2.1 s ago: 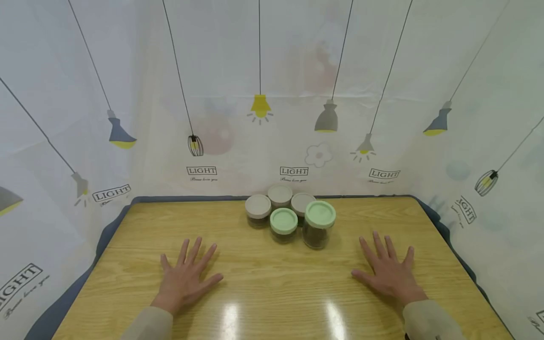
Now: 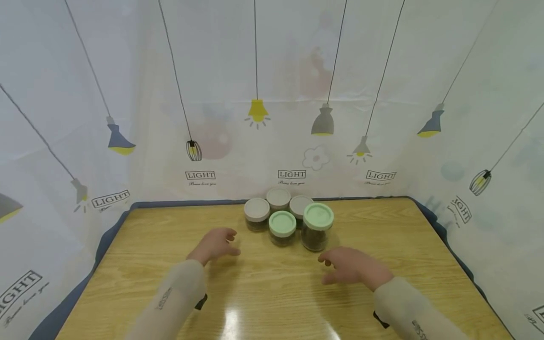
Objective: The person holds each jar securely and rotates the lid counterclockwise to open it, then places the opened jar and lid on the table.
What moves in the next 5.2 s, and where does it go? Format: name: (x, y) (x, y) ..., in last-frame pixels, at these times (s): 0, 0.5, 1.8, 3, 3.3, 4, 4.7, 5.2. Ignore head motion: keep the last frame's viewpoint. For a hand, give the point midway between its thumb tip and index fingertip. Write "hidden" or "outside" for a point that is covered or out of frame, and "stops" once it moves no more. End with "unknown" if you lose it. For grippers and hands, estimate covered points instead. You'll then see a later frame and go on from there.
small glass jar of dark beans: (257, 224) (257, 224) (257, 223) (249, 253) (255, 260) (270, 276) (269, 279) (271, 280)
gray jar lid: (257, 209) (257, 209) (256, 209) (251, 238) (257, 245) (272, 261) (279, 268) (280, 270)
left hand: (240, 239) (247, 224) (259, 213) (255, 239) (261, 246) (276, 262) (282, 269) (285, 272)
right hand: (319, 266) (298, 271) (281, 266) (284, 263) (285, 259) (287, 258) (279, 267) (280, 269)

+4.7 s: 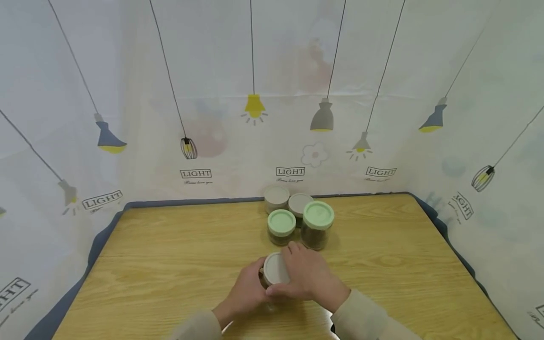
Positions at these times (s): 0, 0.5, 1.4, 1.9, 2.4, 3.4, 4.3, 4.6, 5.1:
gray jar lid: (279, 270) (280, 272) (284, 274) (284, 271) (285, 275) (286, 273) (286, 277) (286, 280) (285, 273)

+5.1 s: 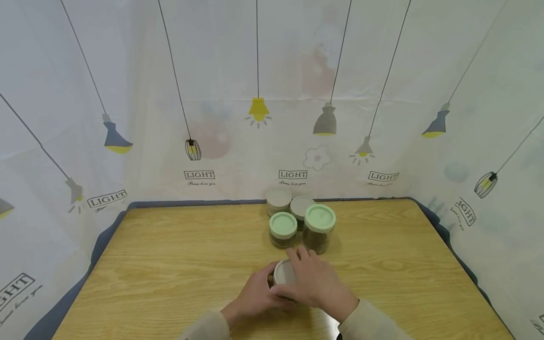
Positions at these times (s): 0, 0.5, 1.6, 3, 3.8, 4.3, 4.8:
right hand: (280, 266) (283, 276) (284, 270) (282, 268) (280, 277) (280, 272) (284, 278)

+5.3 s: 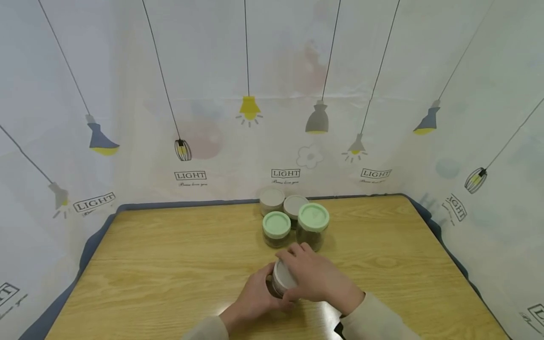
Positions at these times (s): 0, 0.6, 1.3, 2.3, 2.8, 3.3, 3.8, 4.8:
small glass jar of dark beans: (276, 285) (289, 280) (312, 276) (346, 262) (354, 257) (357, 253) (360, 252) (365, 252)
gray jar lid: (286, 275) (308, 274) (354, 277) (388, 283) (396, 284) (395, 279) (392, 281) (390, 283)
left hand: (290, 276) (296, 274) (314, 270) (344, 256) (354, 252) (356, 248) stops
right hand: (280, 271) (300, 266) (340, 270) (373, 275) (379, 277) stops

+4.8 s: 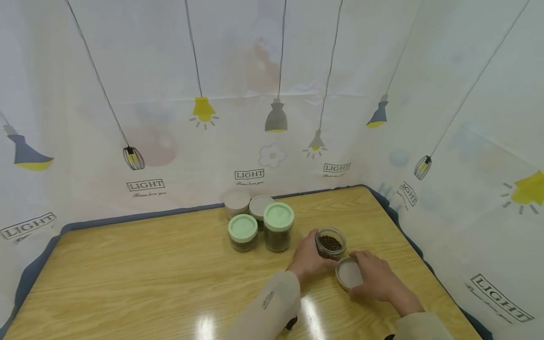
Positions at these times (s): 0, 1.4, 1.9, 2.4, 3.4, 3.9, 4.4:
gray jar lid: (350, 274) (342, 278) (339, 283) stops
left hand: (326, 240) (295, 259) (283, 264) (258, 268) (230, 257) (232, 246) (239, 236)
right hand: (345, 268) (339, 269) (339, 267) (306, 268) (265, 278) (259, 278) (258, 278)

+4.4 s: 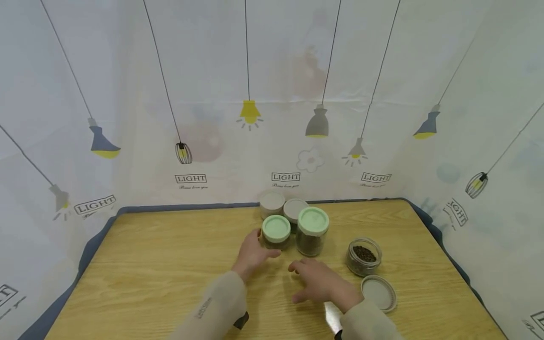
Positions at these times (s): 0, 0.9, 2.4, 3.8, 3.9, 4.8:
short glass jar with green lid: (276, 243) (276, 242) (267, 264) (266, 283) stops
mint green jar lid: (276, 228) (276, 227) (269, 250) (275, 273) stops
left hand: (272, 236) (278, 229) (271, 248) (278, 273) stops
right hand: (290, 279) (291, 278) (294, 279) (271, 267) (272, 267) (270, 272)

